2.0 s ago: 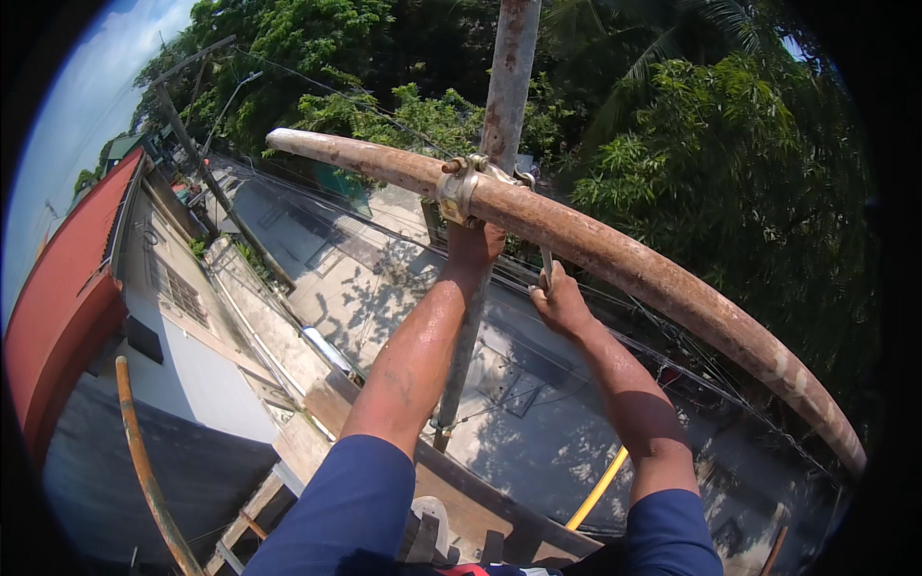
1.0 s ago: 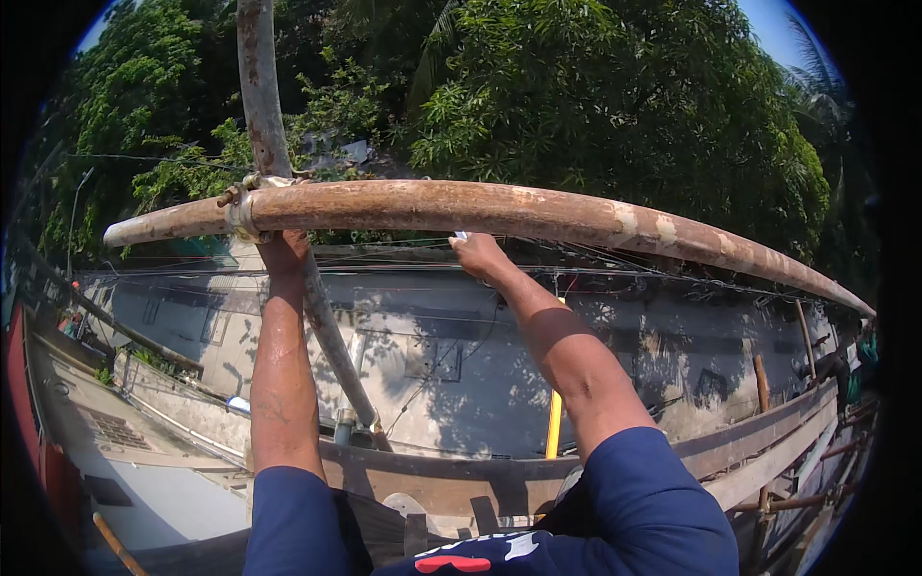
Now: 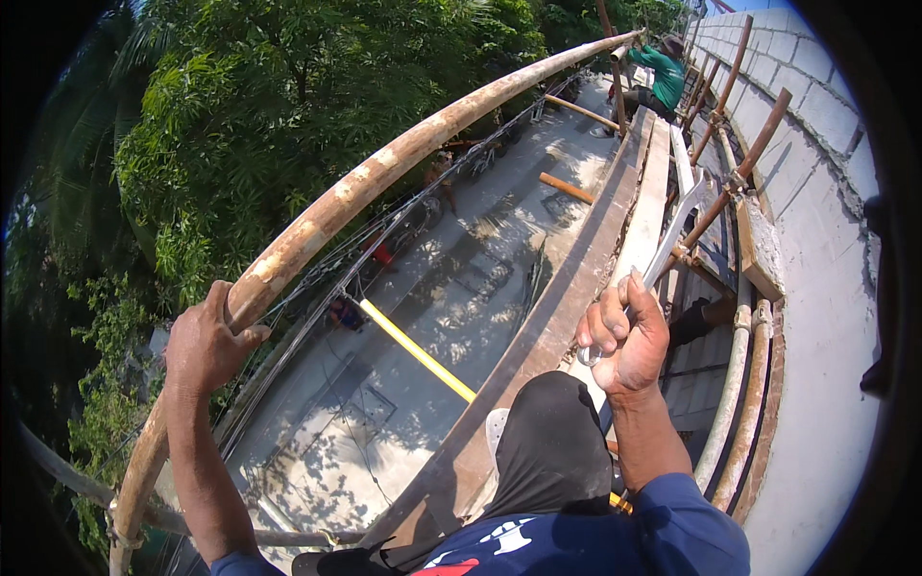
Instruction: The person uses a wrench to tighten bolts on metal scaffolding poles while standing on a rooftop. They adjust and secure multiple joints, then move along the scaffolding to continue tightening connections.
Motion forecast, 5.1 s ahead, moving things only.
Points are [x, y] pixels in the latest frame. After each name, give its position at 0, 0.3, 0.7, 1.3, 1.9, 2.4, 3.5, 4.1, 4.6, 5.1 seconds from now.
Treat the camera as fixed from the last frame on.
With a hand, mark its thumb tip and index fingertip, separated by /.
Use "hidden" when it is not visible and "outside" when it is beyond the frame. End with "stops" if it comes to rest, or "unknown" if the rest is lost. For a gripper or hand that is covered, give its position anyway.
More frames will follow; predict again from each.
silver ring wrench: [648, 276] [487, 320] [506, 313] [494, 293] [575, 340] [821, 429] hidden hidden hidden [778, 259]
left hand: [263, 335]/[231, 296] [251, 342]/[221, 319] [245, 344]/[220, 327] [238, 344]/[212, 329] [231, 353]/[201, 327] [326, 258]/[295, 235] [342, 287]/[309, 274] [495, 371]/[460, 377] [633, 167]/[609, 176] [557, 232]/[537, 252]
right hand: [635, 282]/[628, 305] [470, 346]/[475, 361] [488, 327]/[495, 342] [478, 296]/[482, 319] [567, 332]/[558, 354] [812, 441]/[799, 458] unknown

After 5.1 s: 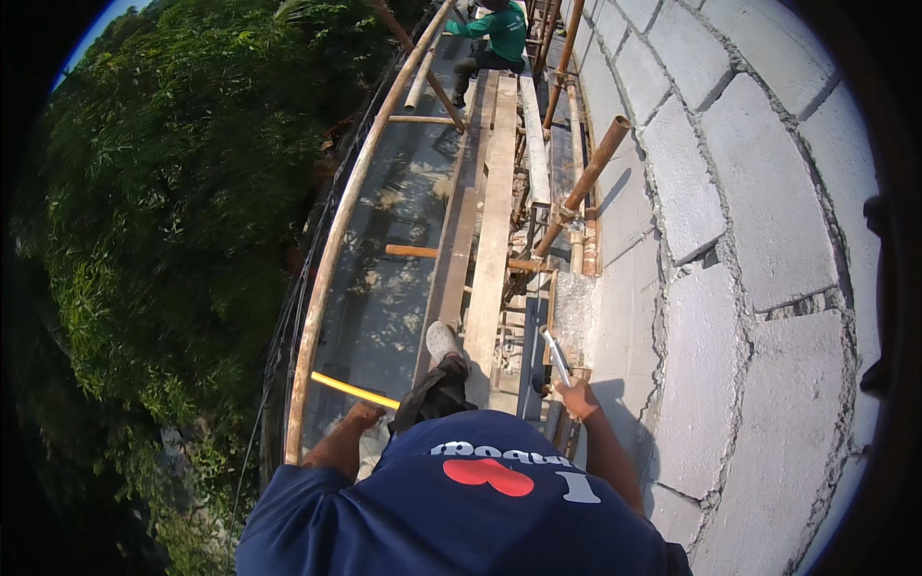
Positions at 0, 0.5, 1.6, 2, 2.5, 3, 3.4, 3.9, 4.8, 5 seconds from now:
silver ring wrench: [563, 372] [567, 320] [552, 153] [569, 159] [548, 83] [535, 92] [568, 105] [550, 105] [549, 94] [555, 105]
left hand: [385, 409]/[381, 415] [403, 272]/[399, 274] [429, 179]/[430, 180] [445, 88]/[438, 95] outside outside outside [426, 140]/[426, 151] [449, 96]/[442, 104] [440, 105]/[435, 115]
right hand: [556, 383]/[564, 395] [556, 331]/[564, 348] [552, 158]/[563, 169] [569, 165]/[579, 172] [546, 87]/[556, 94] [534, 91]/[547, 100] [551, 102]/[547, 104] [553, 105]/[547, 107] [544, 94]/[557, 102] [549, 106]/[560, 114]

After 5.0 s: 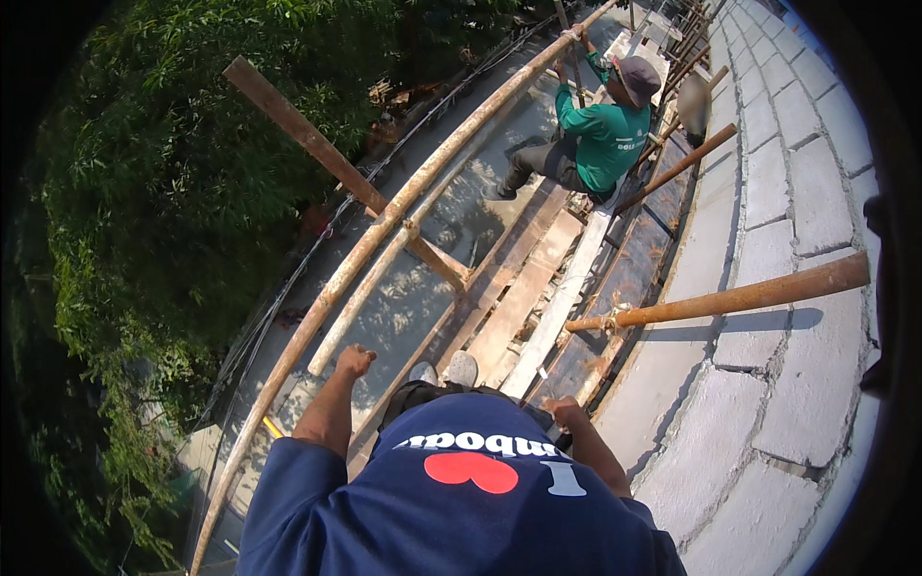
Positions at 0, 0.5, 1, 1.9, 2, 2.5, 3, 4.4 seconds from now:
silver ring wrench: [552, 399] [526, 366] [671, 438] [488, 338] [504, 339] [530, 356] [552, 390] hidden
left hand: [373, 355]/[366, 356] [367, 322]/[353, 317] [332, 318]/[308, 307] [337, 350]/[304, 312] [337, 350]/[304, 312] [329, 335]/[308, 323] [335, 340]/[310, 324] [330, 342]/[304, 323]
right hand: [538, 404]/[548, 413] [522, 380]/[532, 391] [600, 523]/[576, 488] [497, 366]/[471, 374] [505, 354]/[483, 367] [517, 357]/[506, 376] [545, 403]/[553, 416] [238, 492]/[231, 507]

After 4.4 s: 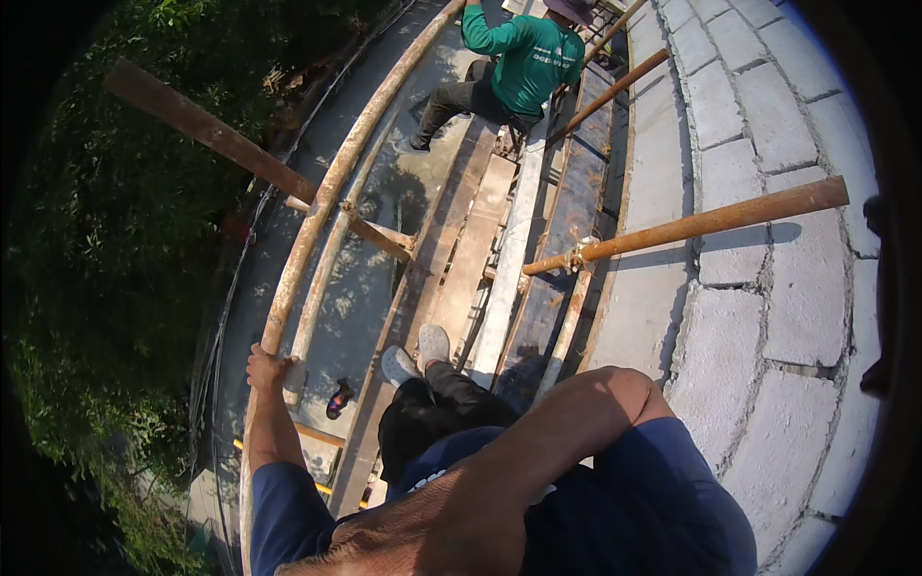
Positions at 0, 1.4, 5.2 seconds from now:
silver ring wrench: hidden [530, 330] [835, 186]
left hand: [295, 362]/[261, 349] [309, 282]/[277, 266] [404, 278]/[389, 274]
right hand: outside [523, 347]/[534, 352] [847, 172]/[843, 177]

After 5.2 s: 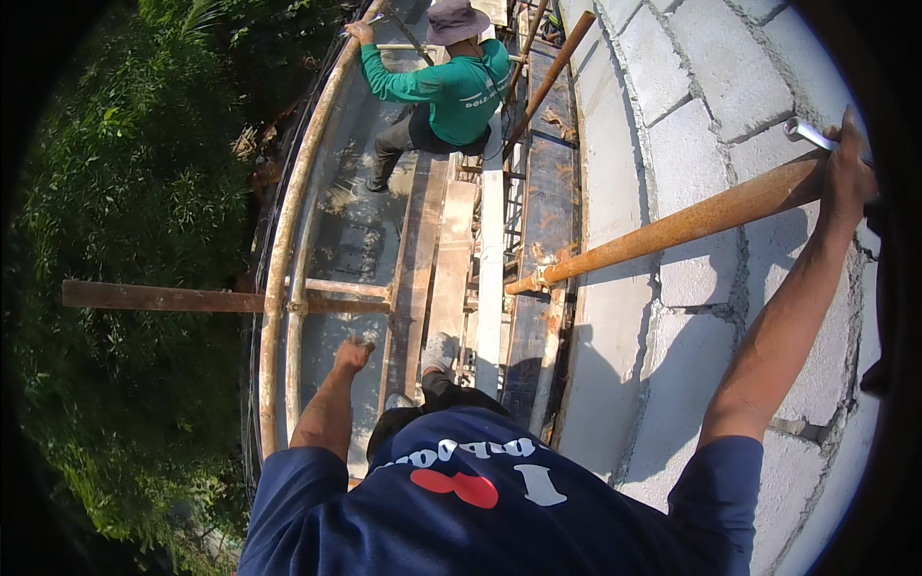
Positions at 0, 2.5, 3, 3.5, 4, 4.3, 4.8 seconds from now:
silver ring wrench: [825, 143] hidden hidden hidden [507, 424] [502, 360] [505, 320]
left hand: [372, 346]/[361, 342] [375, 381]/[366, 386] [400, 283]/[391, 282] [545, 261]/[544, 263] [538, 266]/[539, 259] [544, 276]/[546, 262] [553, 289]/[559, 275]
right hand: [839, 119]/[834, 124] [796, 171]/[789, 160] [747, 207]/[739, 197] unknown

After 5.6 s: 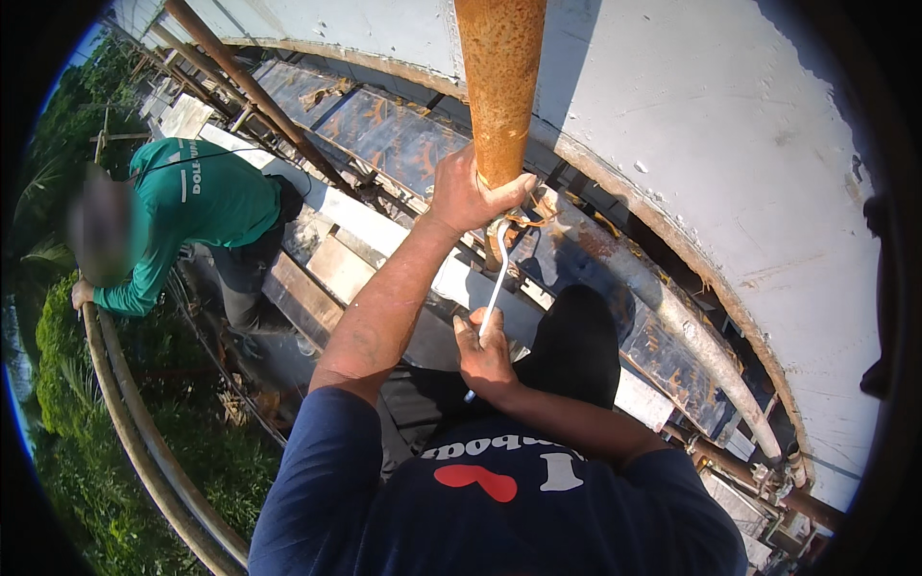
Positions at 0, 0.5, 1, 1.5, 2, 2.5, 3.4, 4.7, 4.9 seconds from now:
silver ring wrench: [490, 308] [494, 298] [504, 276] [527, 253] [507, 309] [474, 322] [539, 227] [483, 323] [478, 324]
right hand: [460, 320]/[473, 319] [470, 308]/[478, 304] [487, 292]/[490, 291] [531, 245]/[537, 230] [485, 327]/[488, 342] [432, 345]/[443, 343] [541, 234]/[547, 220] [440, 352]/[451, 350] [424, 341]/[444, 350]

